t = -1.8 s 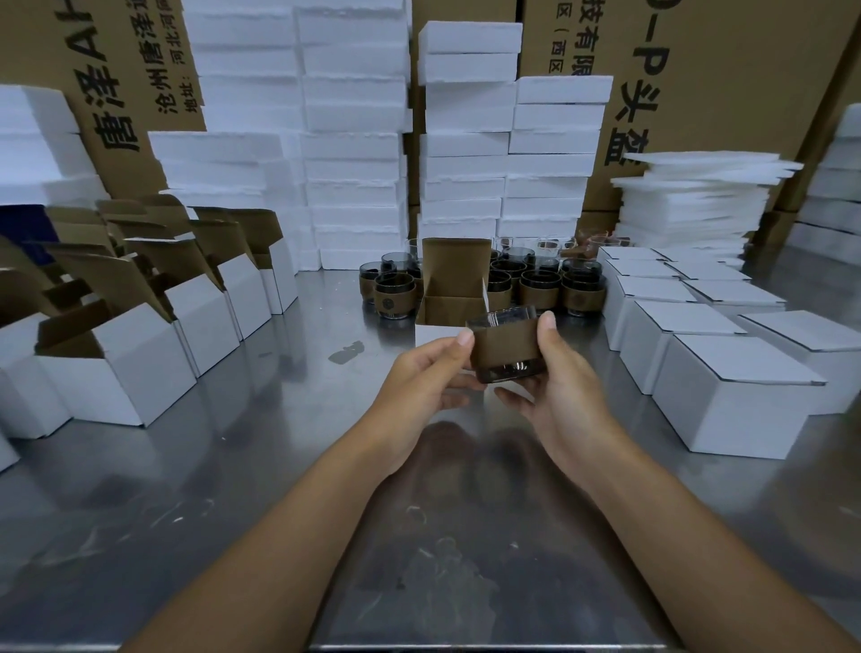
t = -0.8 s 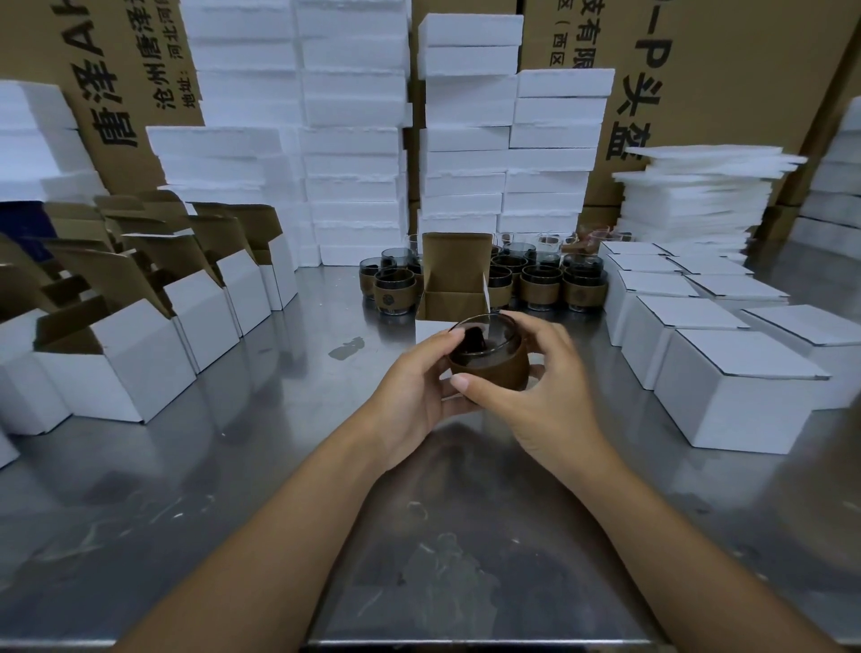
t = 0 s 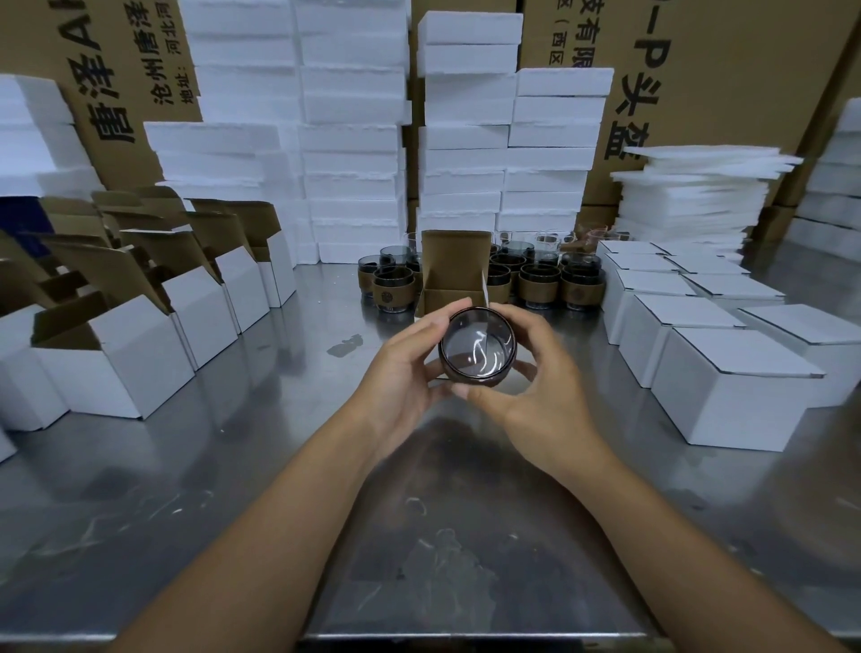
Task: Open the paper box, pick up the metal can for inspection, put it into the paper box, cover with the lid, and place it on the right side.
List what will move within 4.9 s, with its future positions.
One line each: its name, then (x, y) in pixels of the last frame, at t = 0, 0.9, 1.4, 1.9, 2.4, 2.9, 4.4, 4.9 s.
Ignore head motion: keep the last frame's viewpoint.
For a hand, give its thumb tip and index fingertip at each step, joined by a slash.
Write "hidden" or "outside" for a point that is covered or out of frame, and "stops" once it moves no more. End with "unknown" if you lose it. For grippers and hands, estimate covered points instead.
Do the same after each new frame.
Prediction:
dark glass cup with brown sleeve: (478, 347) (492, 363) (504, 348) (501, 350) (510, 332) (520, 313) (491, 347) (501, 354)
small white paper box: (452, 289) (452, 289) (452, 289) (452, 289) (460, 319) (494, 372) (499, 374) (502, 377)
left hand: (446, 322)/(475, 304) (472, 324)/(478, 349) (480, 341)/(476, 323) (438, 329)/(440, 291) (461, 356)/(461, 333) (489, 357)/(472, 355) (506, 363)/(473, 366) (441, 304)/(440, 278)
right hand: (450, 387)/(482, 309) (494, 321)/(465, 349) (484, 348)/(486, 319) (480, 349)/(485, 324) (472, 340)/(510, 293) (490, 329)/(519, 272) (511, 340)/(505, 368) (537, 322)/(540, 305)

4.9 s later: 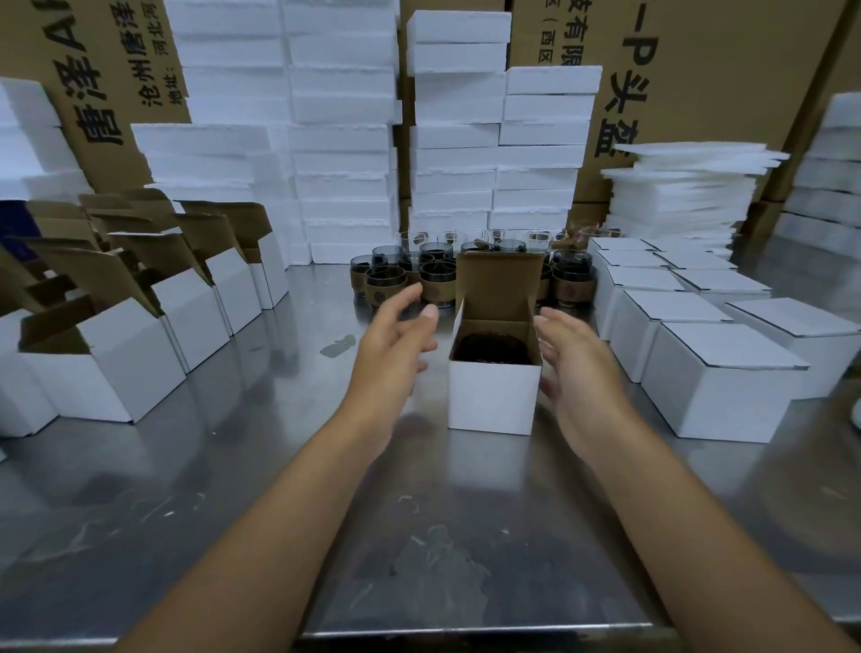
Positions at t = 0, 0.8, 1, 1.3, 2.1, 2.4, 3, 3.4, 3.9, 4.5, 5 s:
small white paper box: (494, 374) (486, 382) (485, 382) (483, 383) (480, 380) (478, 378) (464, 367) (486, 326) (673, 153) (680, 225) (679, 222)
left hand: (432, 303)/(430, 277) (467, 337)/(460, 316) (441, 328)/(458, 327) (458, 314)/(461, 331) (456, 334)/(456, 311) (454, 346)/(447, 307) (456, 337)/(441, 306) (414, 308)/(433, 305) (427, 329)/(439, 322) (434, 353)/(445, 343) (437, 347)/(447, 338)
right hand: (527, 319)/(530, 302) (508, 331)/(510, 313) (536, 320)/(512, 312) (484, 323)/(490, 317) (513, 324)/(489, 329) (511, 341)/(490, 328) (428, 394)/(479, 320) (464, 345)/(506, 270) (650, 154)/(728, 104) (654, 222)/(717, 196) (652, 211)/(740, 182)

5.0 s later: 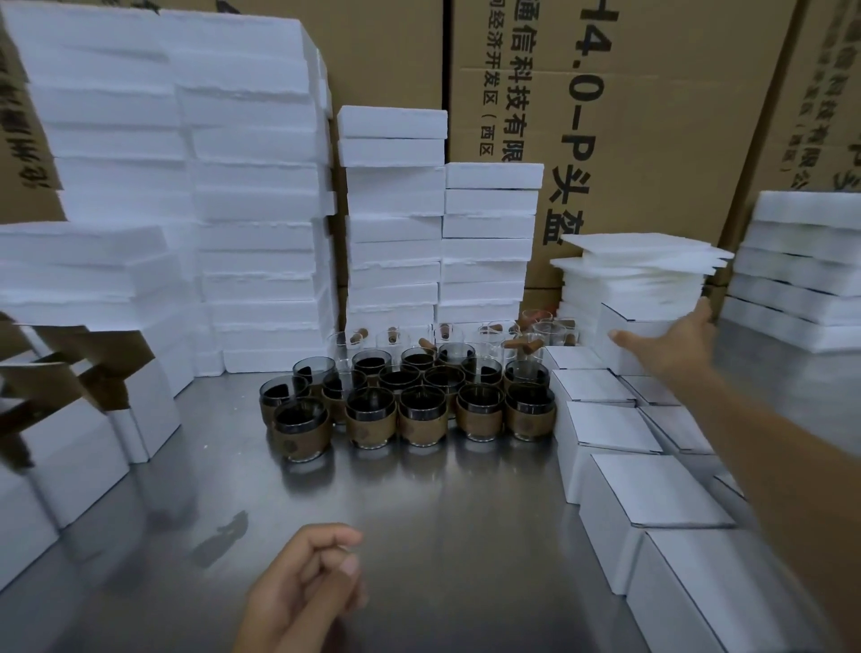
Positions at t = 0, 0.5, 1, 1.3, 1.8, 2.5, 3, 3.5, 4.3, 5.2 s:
small white paper box: (19, 525) (19, 525) (19, 525) (19, 525) outside (146, 505) (360, 535) (372, 539) (367, 550) (350, 560)
dark glass cup with brown sleeve: (422, 416) (422, 416) (422, 416) (422, 416) (422, 416) (422, 416) (422, 416) (422, 416) (444, 420) (503, 487)
left hand: (348, 561)/(362, 550) (347, 552)/(360, 544) (300, 578)/(309, 577) (261, 592)/(268, 601) outside (139, 617)/(119, 562) (399, 595)/(381, 544) (380, 580)/(372, 527) (341, 538)/(332, 540) (345, 560)/(324, 540)
right hand: (610, 328)/(700, 298) (494, 339)/(492, 325) (419, 574)/(406, 596) (448, 568)/(438, 586) (445, 570)/(440, 596) (441, 571)/(433, 592) (426, 544)/(407, 520) (437, 545)/(411, 519) (421, 455)/(439, 391) (464, 491)/(527, 452)

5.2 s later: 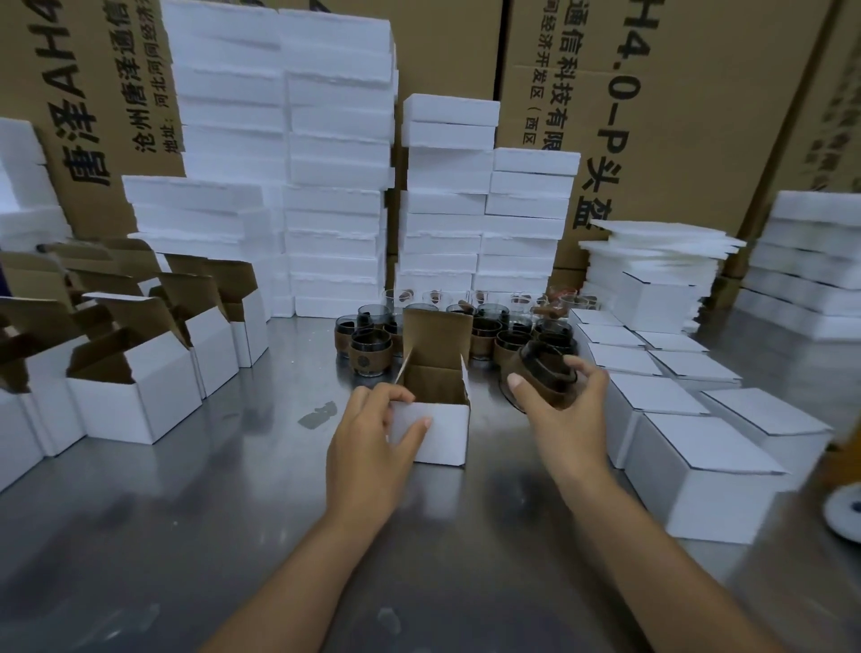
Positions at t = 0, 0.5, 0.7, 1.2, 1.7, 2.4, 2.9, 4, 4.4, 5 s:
dark glass cup with brown sleeve: (540, 377) (488, 426) (482, 432) (479, 435) (491, 422) (491, 434) (485, 446) (474, 451) (480, 445) (480, 448)
left hand: (425, 416)/(412, 399) (425, 407)/(442, 412) (449, 428)/(475, 452) (457, 439)/(466, 434) (428, 411)/(466, 422) (440, 419)/(473, 417) (441, 422)/(473, 417) (449, 429)/(465, 428) (450, 430)/(463, 434) (458, 436)/(467, 423)
right hand: (512, 375)/(559, 354) (496, 423)/(490, 398) (499, 423)/(477, 411) (489, 424)/(455, 418) (510, 402)/(474, 413) (463, 438)/(502, 395) (441, 471)/(488, 399) (440, 464)/(473, 412) (484, 433)/(460, 424) (477, 419)/(470, 428)

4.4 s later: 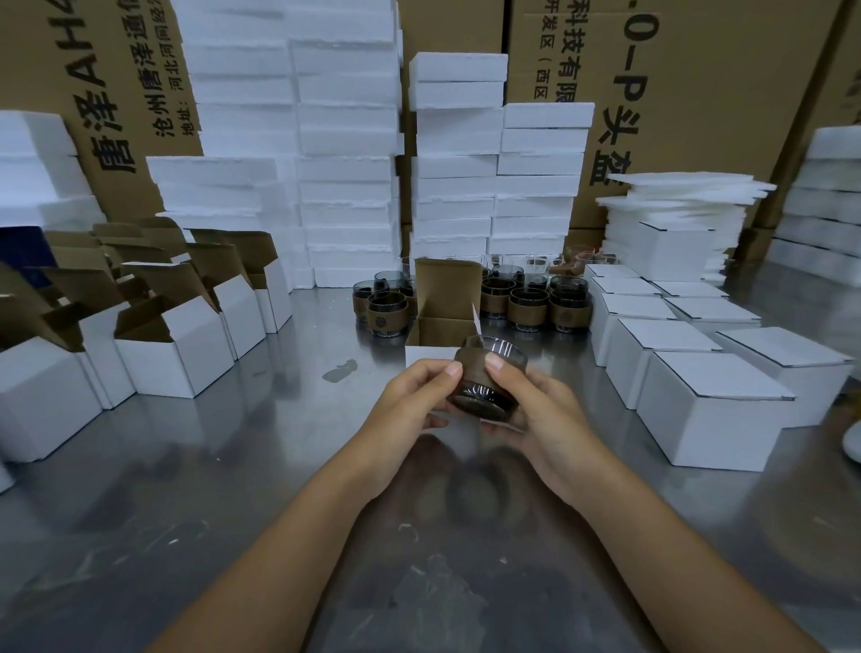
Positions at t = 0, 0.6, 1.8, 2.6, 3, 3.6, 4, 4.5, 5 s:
small white paper box: (443, 337) (443, 337) (441, 353) (477, 397) (491, 406) (493, 400) (490, 398) (496, 398) (488, 401)
dark glass cup with brown sleeve: (487, 378) (488, 384) (492, 366) (496, 340) (504, 338) (497, 344) (483, 369) (491, 376) (491, 376)
left hand: (458, 367)/(473, 374) (465, 371)/(477, 365) (419, 356)/(424, 327) (459, 381)/(453, 382) (478, 383)/(460, 390) (490, 393)/(466, 387) (488, 392)/(462, 388) (455, 342)/(445, 310) (461, 369)/(440, 319)
right hand: (489, 365)/(469, 366) (485, 358)/(481, 372) (471, 379)/(497, 333) (475, 364)/(508, 304) (489, 354)/(516, 302) (481, 363)/(495, 349) (486, 369)/(492, 381) (548, 334)/(548, 304) (507, 366)/(513, 306)

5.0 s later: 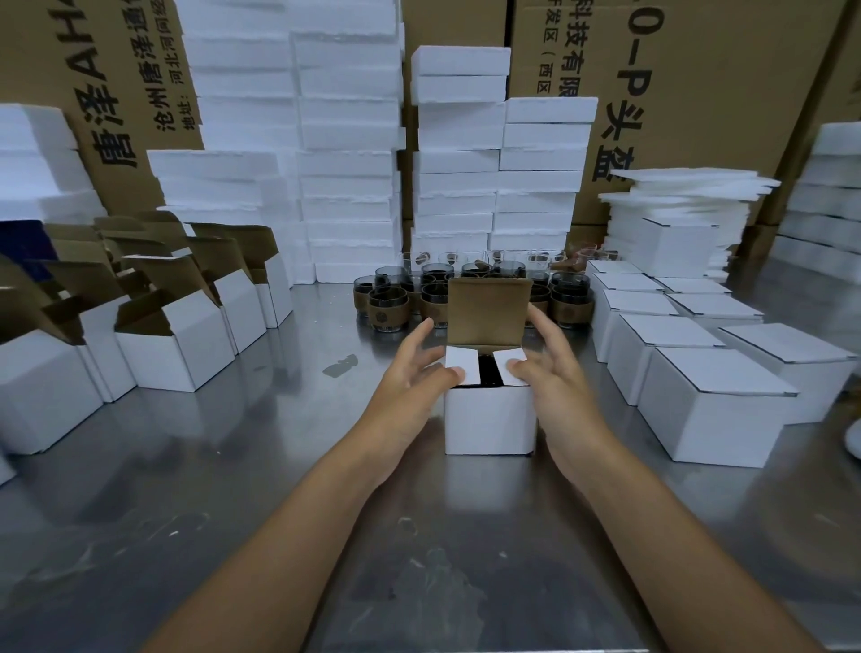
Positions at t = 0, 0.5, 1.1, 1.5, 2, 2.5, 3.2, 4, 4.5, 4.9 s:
small white paper box: (488, 396) (489, 400) (484, 400) (482, 401) (482, 400) (478, 394) (481, 388) (590, 192) (622, 239) (619, 235)
left hand: (462, 364)/(441, 313) (456, 363)/(461, 347) (456, 353)/(463, 342) (453, 358)/(459, 343) (451, 369)/(459, 345) (453, 372)/(451, 332) (439, 354)/(442, 336) (436, 354)/(443, 343) (446, 375)/(455, 363) (485, 377)/(468, 363)
right hand: (508, 361)/(514, 301) (524, 343)/(508, 347) (493, 356)/(490, 348) (493, 359)/(497, 356) (510, 354)/(490, 361) (508, 358)/(507, 345) (454, 400)/(502, 340) (575, 194)/(619, 152) (599, 227)/(644, 196) (602, 231)/(644, 200)

